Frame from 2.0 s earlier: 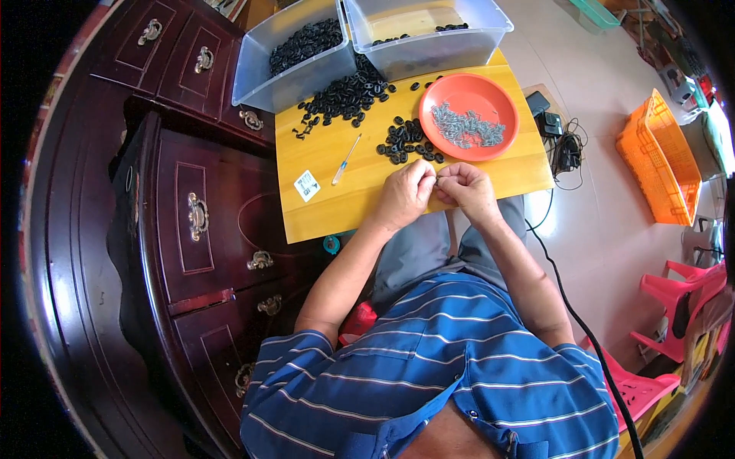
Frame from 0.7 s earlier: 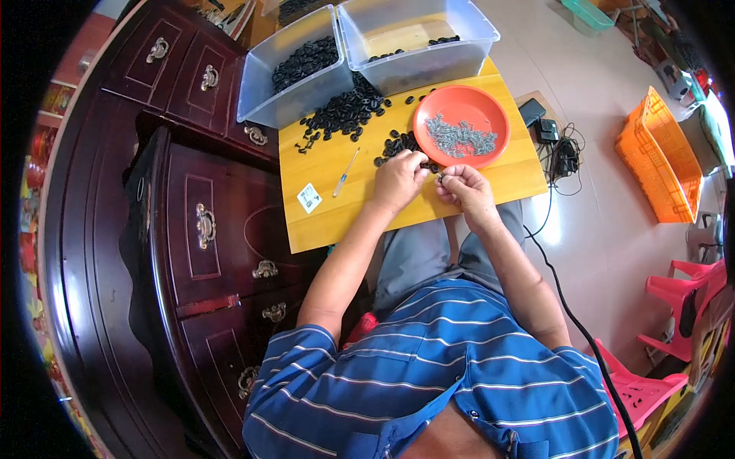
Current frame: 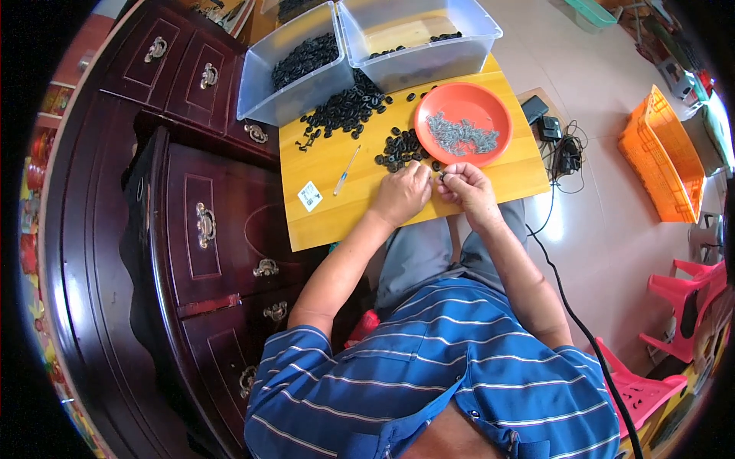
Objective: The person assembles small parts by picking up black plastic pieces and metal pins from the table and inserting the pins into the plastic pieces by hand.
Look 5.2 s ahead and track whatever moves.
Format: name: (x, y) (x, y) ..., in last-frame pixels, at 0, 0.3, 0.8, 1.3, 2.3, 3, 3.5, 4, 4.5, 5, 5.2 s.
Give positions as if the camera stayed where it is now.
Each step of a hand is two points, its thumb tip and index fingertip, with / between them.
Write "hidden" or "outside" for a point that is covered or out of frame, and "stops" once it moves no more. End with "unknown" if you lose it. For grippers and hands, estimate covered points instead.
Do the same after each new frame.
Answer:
black oval plastic base piece: (442, 177) (443, 178) (444, 177) (441, 181) (439, 184) (435, 187) (432, 189) (431, 189) (431, 190) (444, 187) (448, 186)
black oval plastic cap piece: hidden (413, 177) (415, 183) (410, 187) (416, 192) (418, 187) (421, 188) (423, 187) (426, 189) (443, 187) (446, 186)
left hand: (429, 182)/(422, 178) (413, 176)/(414, 176) (418, 189)/(416, 177) (415, 191)/(415, 182) (422, 197)/(425, 189) (419, 194)/(420, 178) (422, 196)/(421, 183) (424, 197)/(422, 182) (428, 197)/(426, 184) (445, 201)/(446, 180) (456, 196)/(454, 167)
right hand: (447, 176)/(446, 172) (448, 176)/(447, 172) (448, 176)/(449, 172) (444, 180)/(443, 179) (441, 182)/(442, 180) (438, 186)/(438, 183) (436, 189)/(434, 185) (436, 189)/(434, 185) (436, 188)/(434, 186) (449, 186)/(443, 188) (457, 181)/(450, 183)

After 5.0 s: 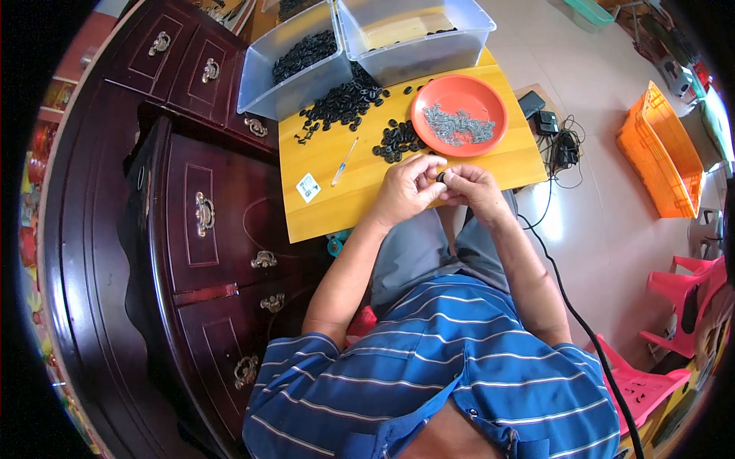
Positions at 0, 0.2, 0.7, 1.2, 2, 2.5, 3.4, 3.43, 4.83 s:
left hand: (442, 190)/(442, 169) (453, 185)/(450, 156) (454, 179)/(457, 160) (454, 176)/(456, 159) (310, 92)/(302, 77) (391, 160)/(391, 152) (386, 149)/(389, 142) (385, 147)/(387, 142) (436, 169)/(437, 172)
right hand: (446, 176)/(440, 178) (454, 170)/(447, 173) (461, 168)/(456, 169) (459, 166)/(455, 167) (422, 176)/(422, 181) (425, 178)/(425, 183) (424, 182)/(424, 186) (424, 182)/(424, 186) (441, 179)/(442, 171)

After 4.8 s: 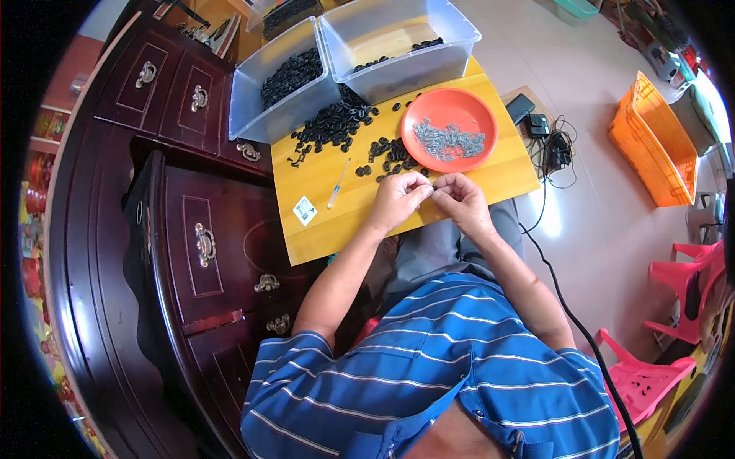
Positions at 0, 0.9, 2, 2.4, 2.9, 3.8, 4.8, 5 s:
black oval plastic base piece: (433, 188) (474, 173) (471, 174) (470, 172) (474, 175) (469, 175) stops
left hand: (429, 186)/(430, 189) (454, 161)/(458, 158) (456, 179)/(454, 173) (452, 164)/(449, 162) (452, 155)/(448, 157) (450, 150)/(448, 149) (473, 174)/(473, 171) (465, 173)/(463, 171)
right hand: (435, 195)/(435, 187) (477, 175)/(474, 169) (475, 175)/(472, 171) (475, 173)/(472, 169) (476, 179)/(474, 177) (471, 177)/(470, 174) (478, 175)/(472, 178) (471, 175)/(468, 179)

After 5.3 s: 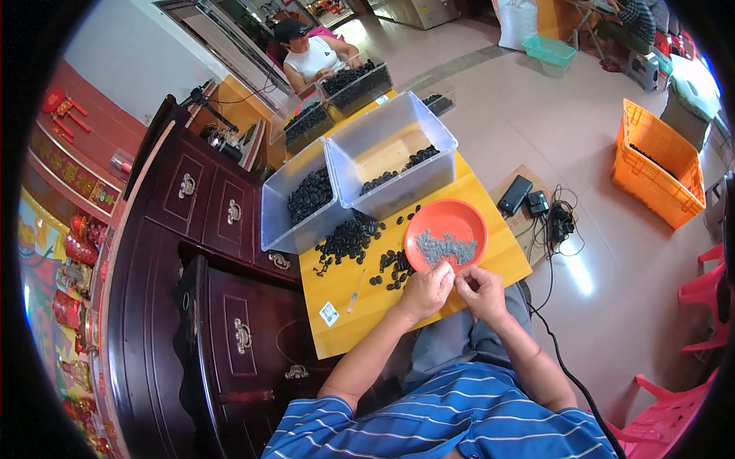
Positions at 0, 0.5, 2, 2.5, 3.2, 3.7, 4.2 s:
black oval plastic base piece: (459, 276) (458, 274) (459, 283) (433, 309) (427, 296) stops
small metal pin: hidden hidden (455, 283) (431, 308) (427, 295) stops
left hand: (452, 274)/(446, 278) (454, 271)/(451, 272) (448, 286)/(451, 281) (429, 311)/(428, 308) (411, 297)/(414, 299) (418, 300)/(420, 301) (417, 299)/(419, 300)
right hand: (458, 280)/(460, 281) (459, 274)/(458, 277) (462, 283)/(461, 286) (438, 306)/(437, 309) (430, 296)/(429, 292) stops

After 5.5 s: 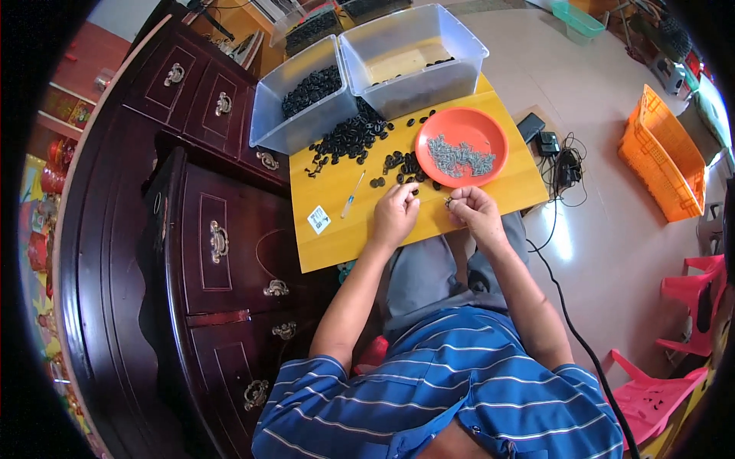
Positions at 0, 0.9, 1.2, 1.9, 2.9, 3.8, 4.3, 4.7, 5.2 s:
black oval plastic base piece: (449, 202) (449, 207) (448, 210) (460, 197) (450, 211) (446, 216) stops
black oval plastic cap piece: (415, 192) hidden hidden hidden (434, 208) (440, 216) stops
left hand: (416, 200)/(416, 186) (418, 201)/(415, 199) (418, 206)/(420, 200) (470, 236)/(472, 228) (434, 215)/(435, 200) (437, 222)/(441, 207) (438, 223)/(444, 208) (441, 226)/(448, 217) (450, 227)/(449, 202)
right hand: (453, 203)/(454, 198) (453, 207)/(454, 202) (450, 211)/(451, 206) (468, 197)/(471, 191) (457, 212)/(455, 204) (450, 217)/(449, 211) (451, 217)/(449, 210) (450, 219)/(446, 220) (455, 212)/(450, 216)

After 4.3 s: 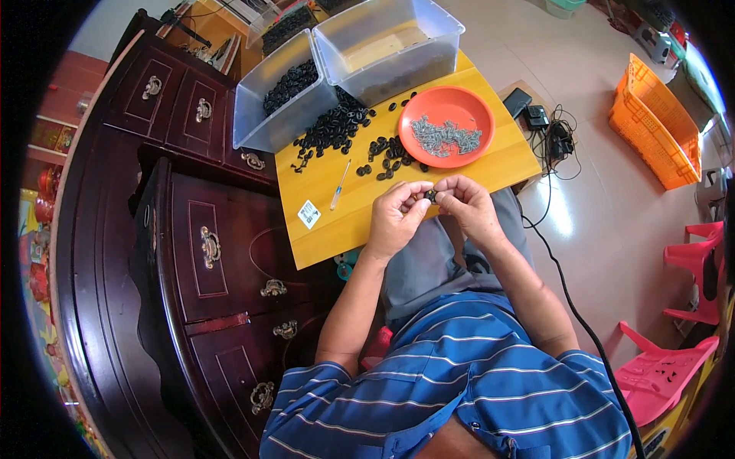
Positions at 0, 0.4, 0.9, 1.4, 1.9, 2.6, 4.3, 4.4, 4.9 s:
black oval plastic base piece: hidden hidden hidden hidden hidden hidden hidden (419, 186) (442, 184)
left hand: (426, 204)/(430, 188) (429, 206)/(436, 196) (438, 207)/(434, 181) (435, 203)/(433, 186) (435, 206)/(435, 189) (339, 177)/(345, 172) (390, 172)/(389, 174) (414, 183)/(415, 184) (440, 177)/(443, 183)
right hand: (439, 196)/(436, 190) (438, 199)/(435, 200) (442, 191)/(437, 196) (444, 189)/(438, 193) (442, 193)/(438, 197) (421, 191)/(421, 192) (423, 189)/(423, 191) (424, 185)/(422, 185) (443, 187)/(446, 181)

